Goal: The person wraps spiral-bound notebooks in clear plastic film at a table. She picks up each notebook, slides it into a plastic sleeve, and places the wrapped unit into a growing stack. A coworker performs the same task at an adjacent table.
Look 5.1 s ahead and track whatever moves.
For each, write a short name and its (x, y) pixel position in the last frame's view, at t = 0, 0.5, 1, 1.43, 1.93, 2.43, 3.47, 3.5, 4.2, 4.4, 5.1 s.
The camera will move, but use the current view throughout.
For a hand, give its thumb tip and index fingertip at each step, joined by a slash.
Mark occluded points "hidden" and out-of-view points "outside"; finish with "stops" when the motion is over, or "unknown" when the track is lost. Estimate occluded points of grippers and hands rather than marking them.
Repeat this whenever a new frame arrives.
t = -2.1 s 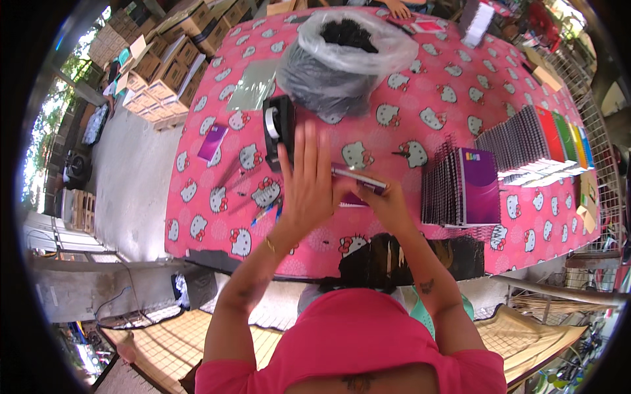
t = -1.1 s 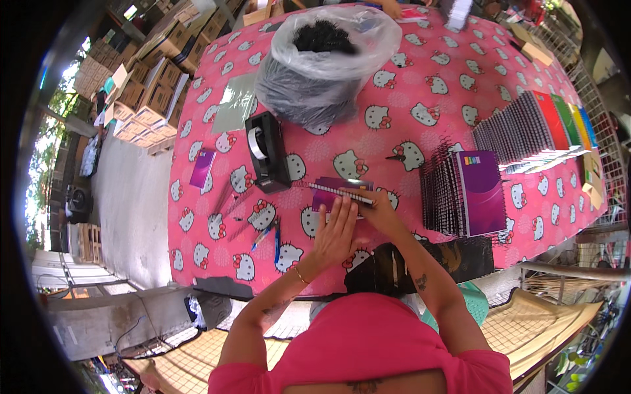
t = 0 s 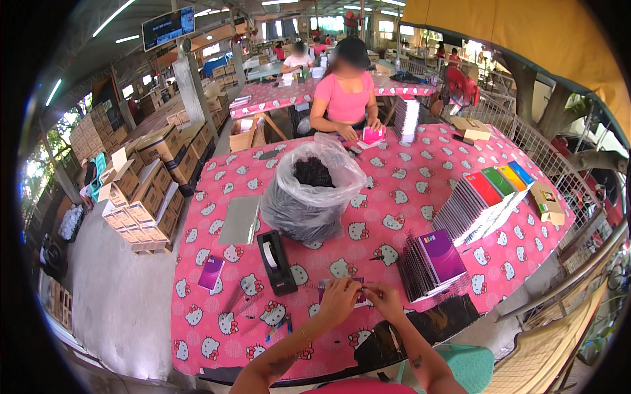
purple spiral notebook: (359, 291) (356, 291) (361, 292) (411, 257) (463, 222) (441, 259) stops
purple spiral notebook: hidden hidden hidden (367, 291) (367, 291) (367, 291) (341, 299) (340, 297) stops
left hand: (358, 293)/(359, 285) (355, 292)/(357, 284) (359, 296)/(361, 287) (408, 262)/(405, 251) (439, 247)/(443, 231) (420, 283)/(432, 271) (274, 316)/(272, 308) (273, 319)/(271, 311) (311, 297)/(310, 293) (307, 291)/(307, 290) (328, 295)/(318, 271)
right hand: (364, 294)/(365, 286) (367, 291)/(366, 285) (369, 290)/(370, 288) (399, 294)/(416, 252) (463, 262)/(465, 243) (462, 260)/(454, 251) (353, 295)/(352, 288) (352, 294)/(349, 287) stops

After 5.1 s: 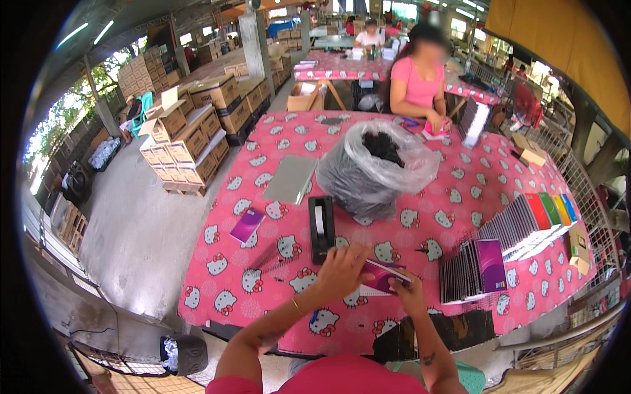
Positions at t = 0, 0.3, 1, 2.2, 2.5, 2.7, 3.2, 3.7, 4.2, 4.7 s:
purple spiral notebook: (383, 276) (381, 281) (401, 291) (417, 301) (416, 306) (401, 300) (395, 295) (390, 278) (384, 276) (384, 274)
left hand: (371, 276)/(369, 249) (368, 279)/(366, 267) (384, 284)/(380, 278) (399, 293)/(394, 288) (396, 296)/(392, 292) (379, 291)/(375, 288) (372, 290)/(366, 288) (376, 276)/(372, 271) (368, 274)/(366, 264) (374, 293)/(361, 265)
right hand: (390, 282)/(389, 272) (387, 290)/(388, 275) (412, 291)/(417, 273) (412, 322)/(416, 310) (403, 332)/(407, 322) (393, 339)/(397, 332) (382, 379)/(385, 376) (397, 282)/(411, 261) (387, 281)/(387, 274) (386, 281)/(386, 272)

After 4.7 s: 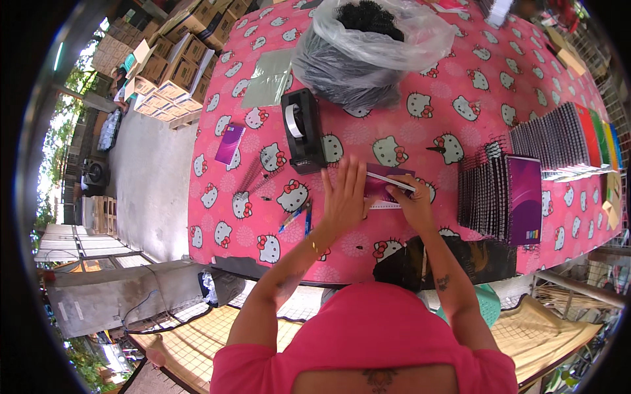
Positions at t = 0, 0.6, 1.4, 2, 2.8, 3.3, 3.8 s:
purple spiral notebook: (385, 183) (382, 185) (389, 184) (393, 180) (397, 189) (523, 189) (520, 175)
left hand: (377, 205)/(357, 171) (386, 214)/(376, 182) (397, 209)/(386, 173) (391, 187)/(391, 171) (396, 193)/(397, 183) (549, 185)/(559, 162) (541, 156)/(535, 134)
right hand: (389, 190)/(389, 179) (387, 190)/(386, 179) (388, 188)/(383, 175) (382, 189)/(381, 173) (415, 190)/(425, 176) (560, 223)/(583, 194) (508, 198)/(520, 194)

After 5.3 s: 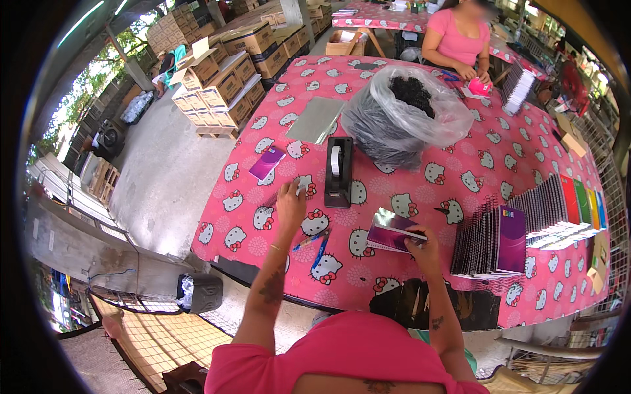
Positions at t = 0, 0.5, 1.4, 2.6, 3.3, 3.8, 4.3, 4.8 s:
purple spiral notebook: (396, 233) (396, 234) (396, 234) (405, 229) (409, 237) (410, 246) (411, 247) (416, 247)
left hand: (303, 190)/(301, 188) (356, 223)/(357, 217) (375, 219)/(378, 216) (385, 230)/(382, 203) (392, 224)/(392, 195) (394, 235)/(392, 206) (399, 236)/(400, 213) (396, 258)/(400, 232)
right hand: (407, 239)/(411, 230) (404, 239)/(404, 230) (404, 238)/(403, 229) (399, 230)/(399, 219) (400, 233)/(401, 221) (399, 243)/(400, 230) (398, 245)/(399, 232) (403, 241)/(404, 229)

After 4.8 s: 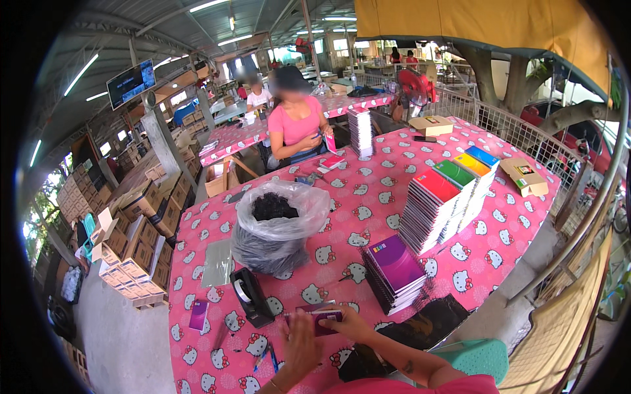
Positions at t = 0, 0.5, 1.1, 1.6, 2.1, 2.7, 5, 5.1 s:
purple spiral notebook: (321, 320) (325, 320) (318, 319) (318, 319) (318, 321) (320, 323) (308, 311) (318, 318)
left hand: (323, 336)/(311, 317) (321, 336)/(313, 321) (313, 322)/(310, 317) (313, 321)/(310, 315) (311, 323)/(311, 317) (325, 331)/(310, 315) (322, 325)/(313, 307) (318, 321)/(315, 307)

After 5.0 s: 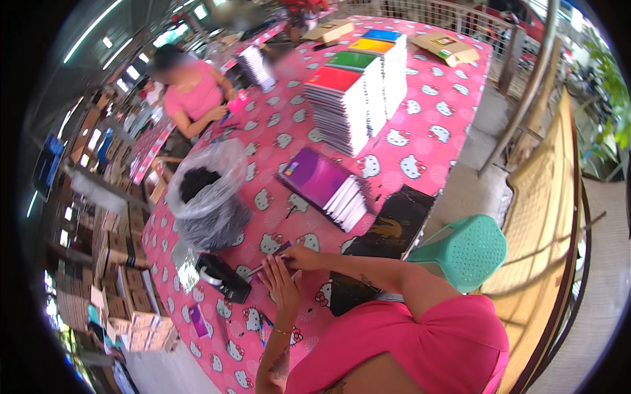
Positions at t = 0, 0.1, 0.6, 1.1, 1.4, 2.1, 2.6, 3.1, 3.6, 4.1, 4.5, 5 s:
purple spiral notebook: (273, 260) (285, 262) (286, 261) (288, 259) (285, 256) (314, 171) stops
purple spiral notebook: hidden hidden hidden hidden hidden (259, 266) (279, 263) (283, 266) (282, 264) (285, 262) (281, 263) (279, 264)
left hand: (291, 268)/(273, 254) (286, 265)/(276, 253) (283, 259)/(279, 254) (284, 260)/(278, 254) (283, 258)/(279, 252) (303, 211)/(299, 195) (291, 275)/(284, 261) (230, 319)/(225, 318) (237, 316)/(232, 315) (263, 279)/(261, 272) (265, 279)/(259, 274) (265, 273)/(260, 268)
right hand: (283, 267)/(275, 260) (284, 265)/(276, 258) (286, 262)/(278, 253) (294, 253)/(292, 250) (288, 251)/(287, 241) (355, 192)/(359, 142) (305, 260)/(290, 238) (298, 257)/(293, 251) (296, 258)/(288, 251) (297, 259)/(287, 254) (294, 259)/(284, 255) (292, 257)/(283, 252)

